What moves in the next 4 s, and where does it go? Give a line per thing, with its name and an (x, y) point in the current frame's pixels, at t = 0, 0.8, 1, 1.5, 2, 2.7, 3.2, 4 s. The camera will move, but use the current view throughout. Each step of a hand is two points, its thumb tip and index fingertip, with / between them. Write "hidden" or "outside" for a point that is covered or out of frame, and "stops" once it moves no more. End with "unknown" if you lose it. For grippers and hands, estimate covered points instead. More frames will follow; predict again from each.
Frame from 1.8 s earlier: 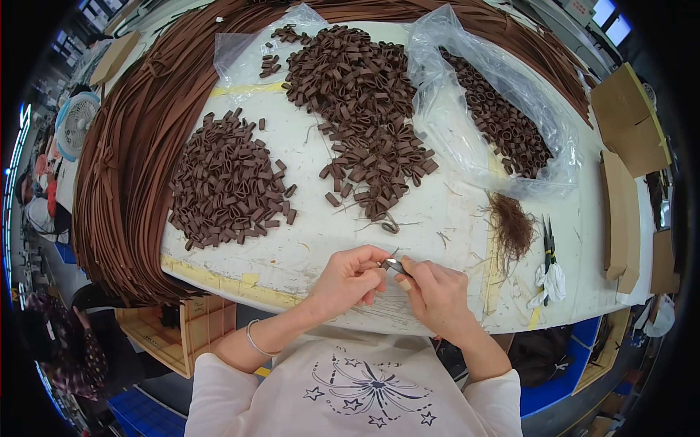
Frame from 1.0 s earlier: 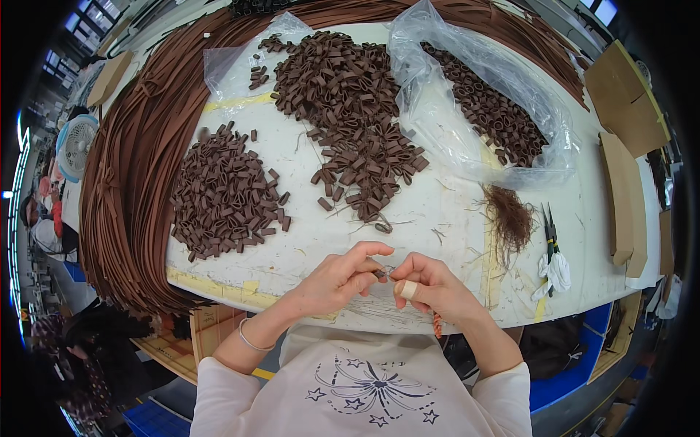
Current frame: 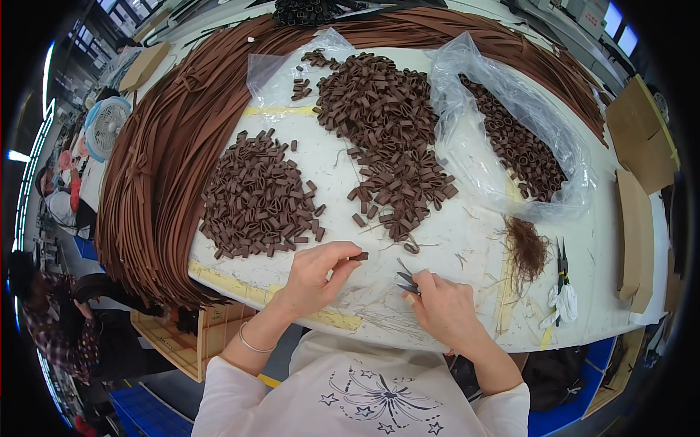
thread snips with orange cord: (411, 284) (445, 268) (418, 255) (428, 267) (429, 271) (438, 271) (403, 288) (398, 287)
small brown strap loop: (411, 249) (411, 249) (410, 253) (408, 264) (395, 280) (378, 281) (382, 281) (384, 282)
left hand: (351, 262)/(354, 249) outside outside (361, 420)/(360, 415) (388, 282)/(386, 281) (373, 282)/(380, 279) (376, 284)/(387, 277) (377, 286)/(387, 279)
right hand: (409, 295)/(423, 287) (437, 275)/(449, 260) (418, 266)/(428, 251) (415, 272)/(424, 269) (411, 275)/(418, 276) (427, 279)/(438, 263) (401, 298)/(407, 283) (398, 295)/(404, 281)

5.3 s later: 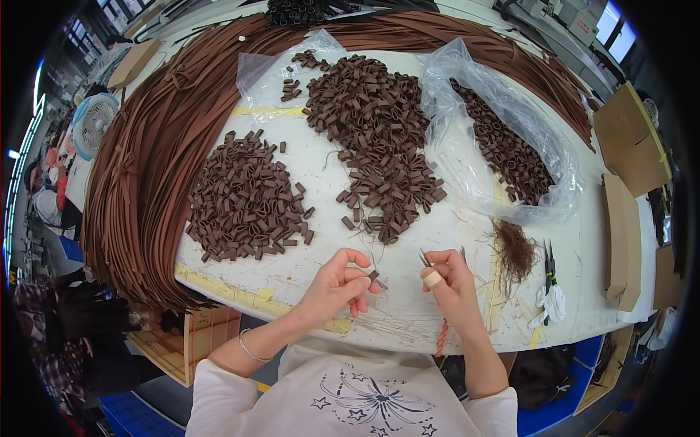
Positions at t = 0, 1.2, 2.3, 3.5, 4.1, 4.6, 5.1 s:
thread snips with orange cord: (430, 268) (388, 290) (395, 285) (396, 287) (397, 287) (417, 283) (389, 287)
small brown strap loop: (372, 275) (344, 267) (379, 273) (377, 280) (377, 281) (372, 281) (361, 277)
left hand: (366, 279)/(367, 268) (334, 268)/(346, 257) (371, 274)/(381, 263) (365, 282)/(381, 273) (368, 284)/(382, 273) (363, 281)/(378, 270) (352, 277)/(355, 261)
right hand: (416, 274)/(419, 266) (372, 298)/(375, 274) (390, 288)/(390, 279) (394, 297)/(401, 279) (395, 298)/(402, 280) (402, 288)/(411, 270) (370, 287)/(373, 285)

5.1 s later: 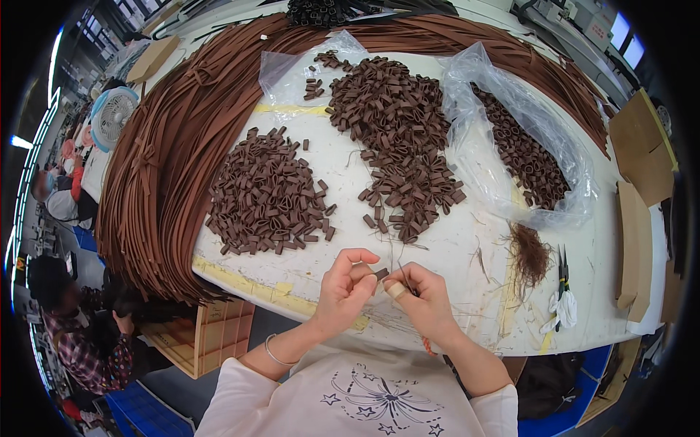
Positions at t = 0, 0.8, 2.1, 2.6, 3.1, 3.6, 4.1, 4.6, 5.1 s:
thread snips with orange cord: (407, 285) (406, 284) (485, 260) (468, 265) (390, 284) (381, 279) (393, 290) (378, 301) (380, 293)
small brown strap loop: (382, 227) (382, 227) (382, 227) (370, 234) (359, 278) (360, 279) (361, 291) (347, 291) (352, 284)
left hand: (371, 274)/(375, 258) (376, 280)/(390, 266) (286, 196)/(283, 193) (367, 244)/(367, 237) (351, 275)/(369, 268) (352, 279)/(371, 267) (355, 289)/(368, 274) (343, 285)/(350, 279) (347, 279)/(352, 276)
right hand: (389, 285)/(391, 283) (400, 294)/(411, 274) (472, 266)/(482, 243) (452, 271)/(466, 250) (385, 293)/(391, 281) (377, 288)/(385, 275) (386, 298)/(391, 285) (370, 293)/(366, 298) (374, 285)/(370, 289)

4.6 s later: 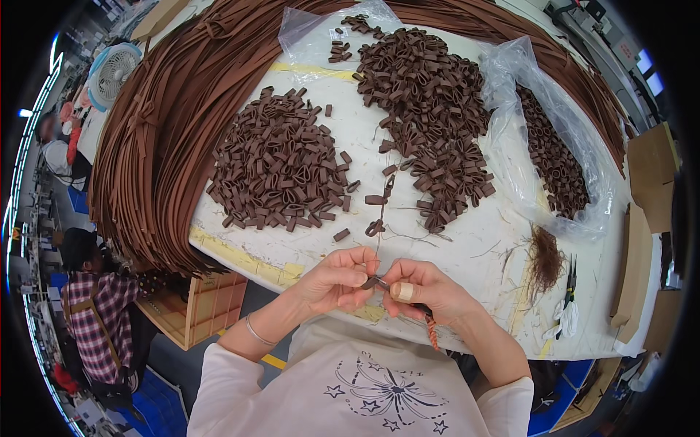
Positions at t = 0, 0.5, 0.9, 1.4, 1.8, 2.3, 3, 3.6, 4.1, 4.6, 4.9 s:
thread snips with orange cord: (400, 294) (403, 286) (411, 286) (420, 280) (420, 283) (435, 287) (412, 279) (418, 280) (410, 290) stops
small brown strap loop: (370, 282) (376, 275) (376, 271) (343, 231) hidden hidden hidden hidden hidden hidden hidden
small brown strap loop: (374, 228) (374, 228) (374, 228) (374, 228) (389, 244) (402, 258) (387, 278) (386, 274) (385, 277) (388, 281) (392, 284)
left hand: (364, 274)/(370, 267) (369, 267)/(374, 264) (370, 261)/(376, 259) (326, 217)/(322, 215) (375, 200)/(372, 194) (396, 260)/(396, 257) (378, 271)/(393, 267) (378, 266)/(390, 263) (374, 265)/(380, 255) (376, 268)/(378, 254) (378, 270)/(379, 254)
right hand: (393, 285)/(387, 289) (399, 278)/(392, 280) (407, 280)/(403, 280) (411, 291)/(423, 275) (413, 293)/(424, 278) (423, 294)/(436, 279) (406, 289)/(416, 277) (411, 279)/(414, 276) (403, 284)/(400, 285) (405, 286)/(403, 288) (408, 286)/(405, 290)

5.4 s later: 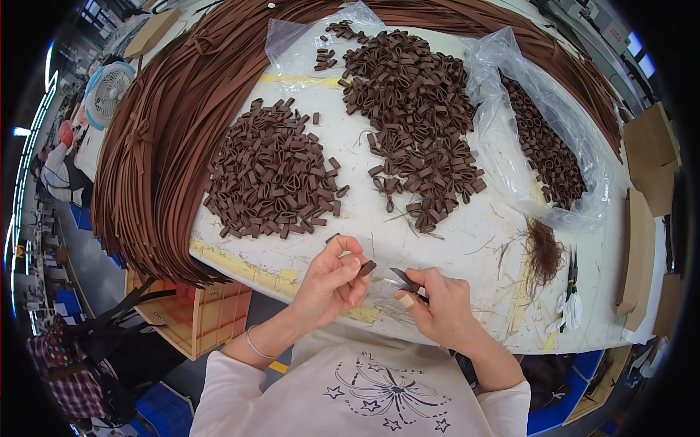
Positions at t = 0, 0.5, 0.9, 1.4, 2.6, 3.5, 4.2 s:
thread snips with orange cord: (408, 283) (393, 275) (400, 277) (393, 272) (433, 274) (413, 285) (390, 274)
small brown strap loop: (389, 204) (389, 204) (389, 204) (389, 204) hidden (379, 274) (377, 272)
left hand: (357, 260)/(359, 254) (365, 266)/(374, 262) (358, 259)/(368, 257) (362, 261)/(374, 262) (344, 185)/(352, 173) (381, 279)/(381, 265) (381, 282)/(387, 267)
right hand: (399, 295)/(411, 277) (395, 286)/(403, 271) (396, 286)/(409, 273) (395, 283)/(405, 272) (428, 283)/(439, 269) (408, 294)/(417, 281) (394, 285)/(404, 275)

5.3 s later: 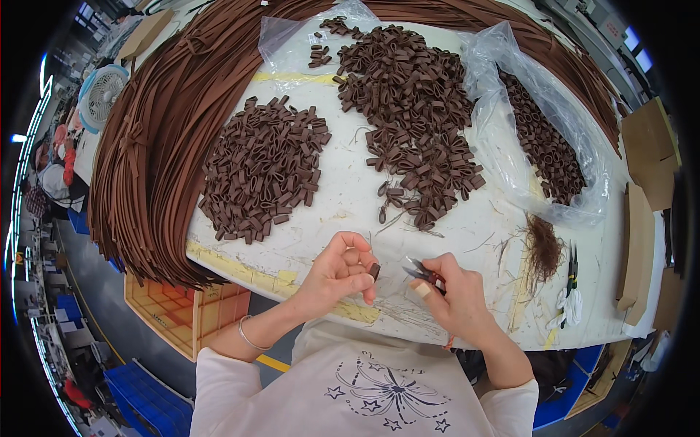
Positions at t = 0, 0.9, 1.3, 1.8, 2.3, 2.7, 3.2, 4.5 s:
thread snips with orange cord: (425, 275) (435, 275) (424, 279) (423, 275) (410, 283) (403, 278) (398, 275) (410, 278)
small brown strap loop: (374, 271) (367, 270) (318, 212) hidden hidden hidden hidden hidden
small brown strap loop: (382, 215) (382, 215) (382, 215) (386, 214) (383, 272) (388, 273) (389, 272) (371, 262)
left hand: (371, 280)/(367, 252) (360, 267)/(370, 246) (316, 217)/(318, 211) (381, 222)/(379, 212) (378, 274)/(387, 262) (380, 275)/(390, 264) (383, 278)/(393, 267) (358, 259)/(377, 247)

